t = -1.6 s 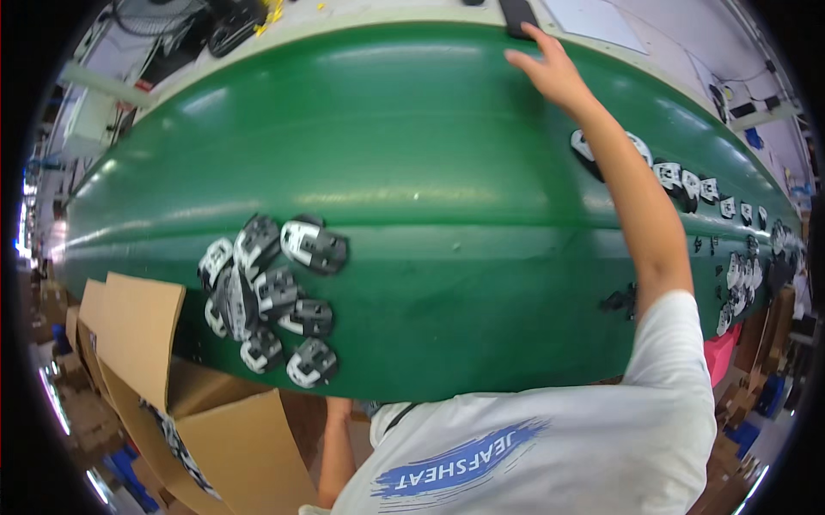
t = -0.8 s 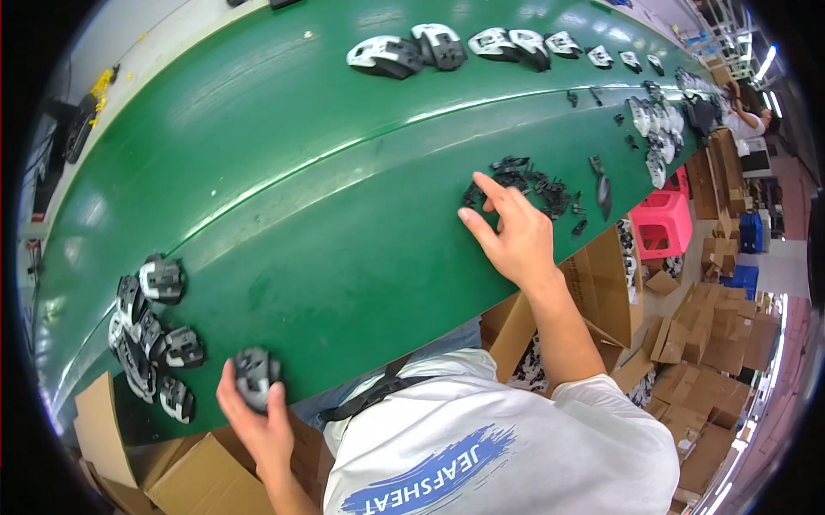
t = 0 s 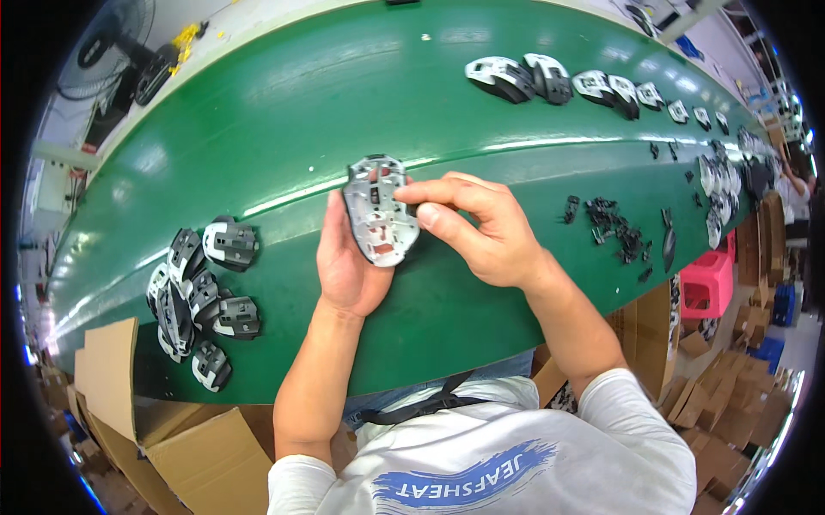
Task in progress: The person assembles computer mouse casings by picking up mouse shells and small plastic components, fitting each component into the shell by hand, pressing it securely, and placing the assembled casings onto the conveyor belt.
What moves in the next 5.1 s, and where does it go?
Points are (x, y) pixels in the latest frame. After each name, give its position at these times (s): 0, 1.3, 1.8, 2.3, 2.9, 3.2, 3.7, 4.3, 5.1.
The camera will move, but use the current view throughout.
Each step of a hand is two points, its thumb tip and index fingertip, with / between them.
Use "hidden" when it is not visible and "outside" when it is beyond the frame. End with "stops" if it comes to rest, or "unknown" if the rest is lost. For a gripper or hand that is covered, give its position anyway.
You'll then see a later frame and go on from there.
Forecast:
black and white mouse shell: (380, 210) (405, 227) (412, 227) (397, 228) (405, 220) (406, 226) (409, 223) (140, 500) hidden
small black plastic component: hidden (403, 228) (410, 227) (396, 225) (407, 218) (406, 225) (406, 220) (141, 496) hidden
small black plastic component: (570, 209) (570, 209) (570, 209) (570, 209) (570, 209) (570, 209) (570, 209) (552, 214) (527, 220)
left hand: (328, 193)/(378, 165) (360, 210)/(405, 188) (374, 215)/(411, 190) (338, 213)/(391, 182) (404, 240)/(386, 192) (400, 243)/(385, 198) (400, 240)/(386, 196) (134, 497)/(117, 480) (199, 284)/(192, 225)
right hand: (425, 215)/(408, 192) (420, 226)/(418, 218) (424, 225)/(430, 221) (422, 244)/(417, 176) (421, 233)/(422, 167) (420, 238)/(417, 173) (422, 234)/(421, 166) (548, 215)/(560, 181) (530, 237)/(533, 224)

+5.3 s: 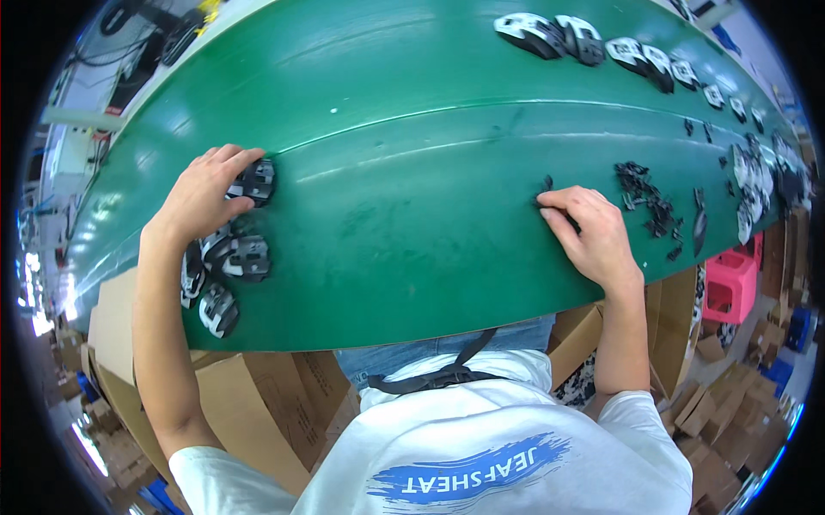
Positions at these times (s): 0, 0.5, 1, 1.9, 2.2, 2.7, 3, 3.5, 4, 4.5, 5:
black and white mouse shell: (253, 182) (426, 177) (432, 199) (421, 198) (432, 200) (430, 201) (379, 196) (208, 378) (188, 403) (161, 451) hidden
black and white mouse shell: (192, 272) (192, 272) (192, 272) (192, 272) (192, 272) (192, 272) (192, 272) (192, 272) (192, 272) (192, 272) (194, 252)
small black plastic component: (545, 193) (449, 211) (428, 192) (415, 193) (405, 192) (388, 191) (379, 190) (208, 372) (189, 398) hidden hidden
left hand: (242, 203)/(256, 151) (370, 158)/(426, 133) (392, 180)/(439, 147) (370, 172)/(430, 155) (395, 182)/(431, 151) (401, 189)/(423, 150) (323, 186)/(375, 155) (163, 398)/(173, 328) (143, 432)/(141, 359) (145, 434)/(143, 432) (190, 277)/(171, 240)
right hand: (550, 210)/(549, 201) (466, 214)/(464, 200) (438, 195)/(456, 193) (454, 220)/(447, 199) (444, 256)/(429, 226) (438, 257)/(424, 232) (436, 263)/(423, 217) (641, 173)/(639, 155) (617, 150)/(613, 132) (563, 190)/(553, 173) (593, 185)/(587, 162)

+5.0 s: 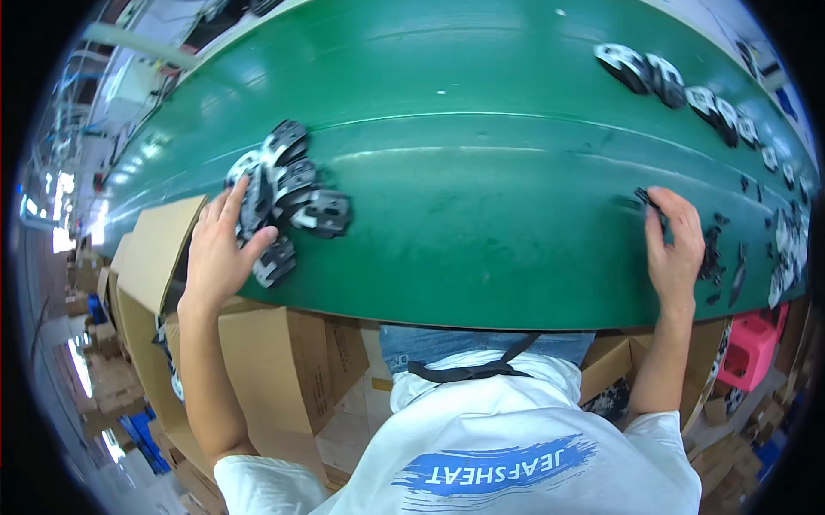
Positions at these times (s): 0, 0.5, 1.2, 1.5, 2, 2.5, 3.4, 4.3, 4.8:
black and white mouse shell: (256, 202) (358, 185) (519, 195) (526, 186) (504, 189) (493, 190) (509, 208) (507, 207) (503, 204)
small black plastic component: hidden hidden hidden (526, 182) (505, 160) (506, 177) (508, 204) (504, 204) (500, 201)
small black plastic component: (646, 198) (630, 191) stops
left hand: (246, 227)/(234, 186) (315, 220)/(328, 191) (504, 223)/(505, 193) (506, 165)/(516, 136) (458, 147)/(501, 129) (464, 166)/(482, 134) (476, 159)/(508, 141) (476, 161)/(505, 141) (468, 160)/(501, 138)
right hand: (652, 212)/(651, 189) (643, 201)/(652, 177) (547, 213)/(553, 193) (537, 180)/(541, 162) (517, 166)/(531, 149) (498, 189)/(501, 175) (517, 209)/(518, 198) (518, 206)/(518, 197) (516, 201)/(515, 192)

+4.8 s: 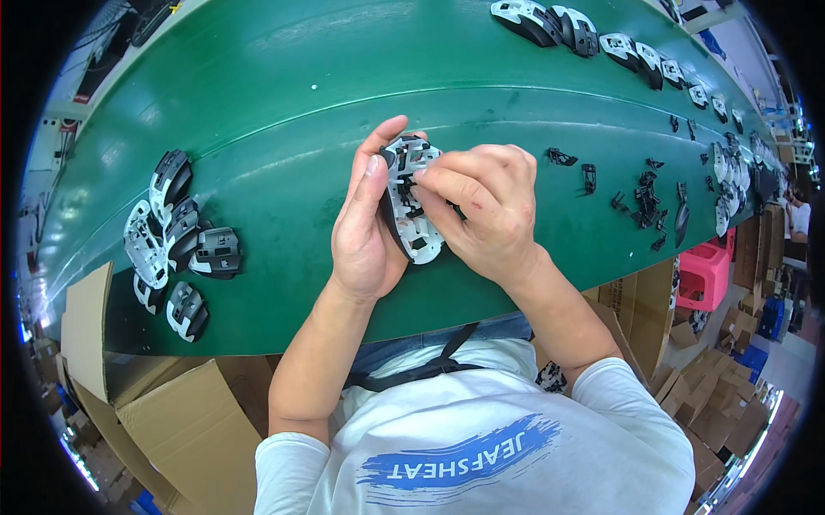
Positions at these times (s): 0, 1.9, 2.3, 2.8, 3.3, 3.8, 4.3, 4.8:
black and white mouse shell: (412, 197) (463, 248) (457, 249) (452, 240) (417, 209) (417, 212) (416, 214) (408, 204)
small black plastic component: (409, 194) hidden hidden hidden (414, 210) (411, 214) hidden hidden
left hand: (363, 154)/(401, 120) (500, 329)/(432, 154) (506, 342)/(412, 137) (508, 324)/(408, 131) (356, 161)/(417, 130) (351, 164)/(417, 131) (359, 173)/(413, 136) (361, 161)/(405, 129)
right hand: (428, 190)/(424, 181) (451, 253)/(457, 234) (446, 263)/(459, 247) (443, 253)/(455, 238) (437, 225)/(431, 199) (456, 262)/(430, 239) (446, 264)/(422, 241) (432, 251)/(411, 235)

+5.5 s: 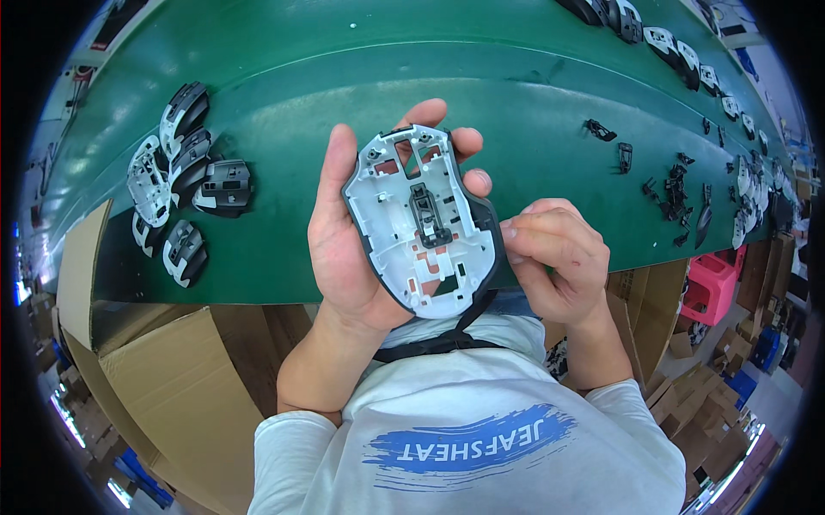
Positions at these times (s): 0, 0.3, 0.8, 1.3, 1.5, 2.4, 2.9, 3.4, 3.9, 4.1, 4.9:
black and white mouse shell: (421, 221) (423, 238) (462, 253) (400, 249) (260, 256) hidden hidden hidden hidden hidden hidden
black and white mouse shell: (184, 252) (184, 252) (184, 252) (184, 252) (184, 252) (184, 252) (188, 262) (339, 239) (429, 249) (435, 252) (441, 250)
small black plastic component: (428, 215) (425, 232) (452, 248) (397, 244) (257, 249) hidden hidden hidden hidden hidden hidden
small black plastic component: (599, 130) (599, 130) (599, 130) (599, 130) (599, 130) (538, 153) (552, 195) (402, 290) (438, 240) (441, 247) (448, 254)
left hand: (335, 132)/(438, 95) (321, 156)/(435, 115) (386, 202)/(477, 157) (318, 194)/(395, 158) (159, 240)/(218, 171) (95, 383)/(83, 372) (193, 279)/(167, 245) (265, 258)/(328, 181) (368, 252)/(424, 198) (383, 248)/(427, 201) (387, 235)/(438, 200)
right hand: (509, 247)/(505, 238) (499, 305)/(503, 284) (466, 311)/(456, 282) (436, 313)/(409, 273) (489, 258)/(472, 202) (547, 156)/(547, 145) (554, 201)/(556, 186) (429, 289)/(428, 268) (466, 248)/(470, 242) (463, 248)/(470, 245) (477, 277)/(474, 262)

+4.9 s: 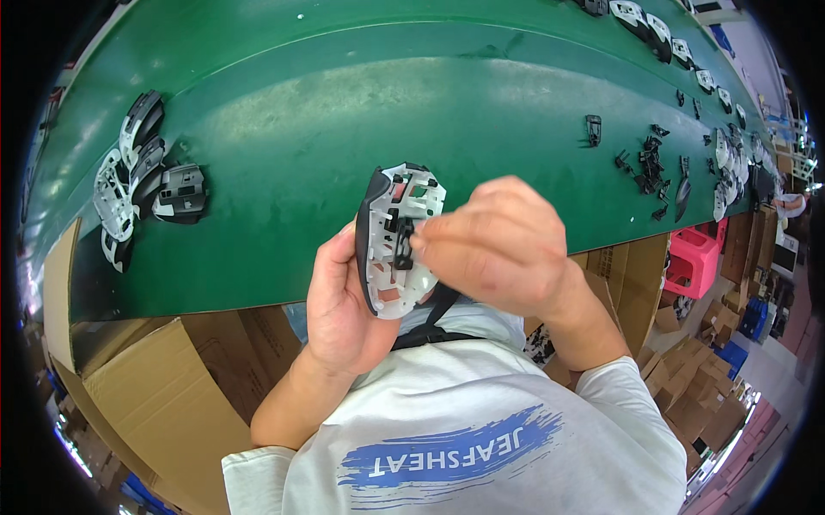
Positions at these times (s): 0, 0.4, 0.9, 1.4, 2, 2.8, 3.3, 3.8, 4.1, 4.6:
black and white mouse shell: (398, 239) (404, 245) (405, 253) (411, 252) (420, 249) (388, 230) (347, 232) hidden (140, 466) hidden
small black plastic component: (404, 243) (402, 238) (402, 252) (402, 252) hidden hidden (347, 233) hidden hidden hidden
small black plastic component: (593, 130) (593, 130) (593, 130) (593, 130) (593, 130) (593, 130) (593, 130) (593, 130) (564, 124) (517, 135)
left hand: (340, 228)/(391, 187) (353, 235)/(400, 196) (355, 248)/(400, 203) (354, 246)/(402, 200) (357, 238)/(408, 194) (327, 229)/(380, 186) (263, 211)/(364, 162) unknown
right hand: (436, 265)/(430, 249) (430, 264)/(429, 258) (423, 257)/(426, 249) (437, 266)/(423, 243) (438, 300)/(419, 277) (412, 294)/(392, 266) (556, 162)/(559, 130) (593, 153)/(608, 125) (578, 132)/(578, 117) (533, 133)/(526, 119)

